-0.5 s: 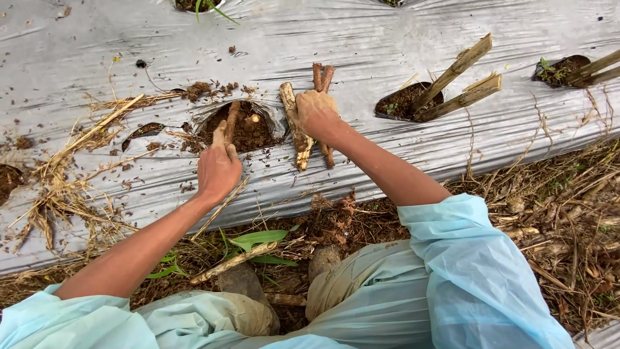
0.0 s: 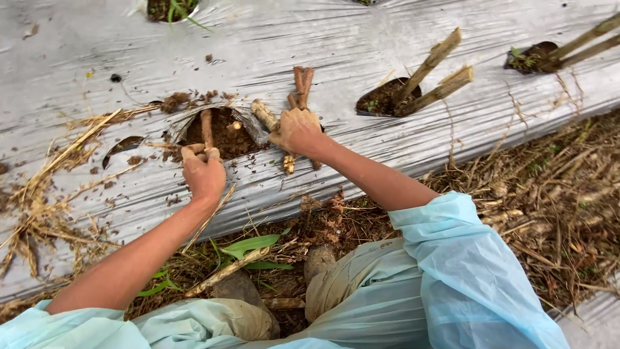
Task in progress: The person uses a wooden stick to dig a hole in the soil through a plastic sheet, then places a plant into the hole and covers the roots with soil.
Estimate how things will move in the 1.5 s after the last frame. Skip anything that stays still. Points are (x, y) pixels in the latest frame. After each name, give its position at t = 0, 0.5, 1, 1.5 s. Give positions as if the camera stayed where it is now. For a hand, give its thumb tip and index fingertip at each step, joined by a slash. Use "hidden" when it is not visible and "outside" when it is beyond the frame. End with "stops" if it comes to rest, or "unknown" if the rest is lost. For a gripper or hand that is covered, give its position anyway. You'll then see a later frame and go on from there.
brown wooden digging stick: (207, 134) (276, 93) (365, 96) (313, 61)
left hand: (211, 153)/(205, 149) (287, 135)/(280, 119) (367, 138)/(361, 124) (316, 112)/(313, 102)
right hand: (271, 139)/(288, 137) (307, 105)/(325, 107) (344, 158)/(353, 148) (322, 161)/(333, 153)

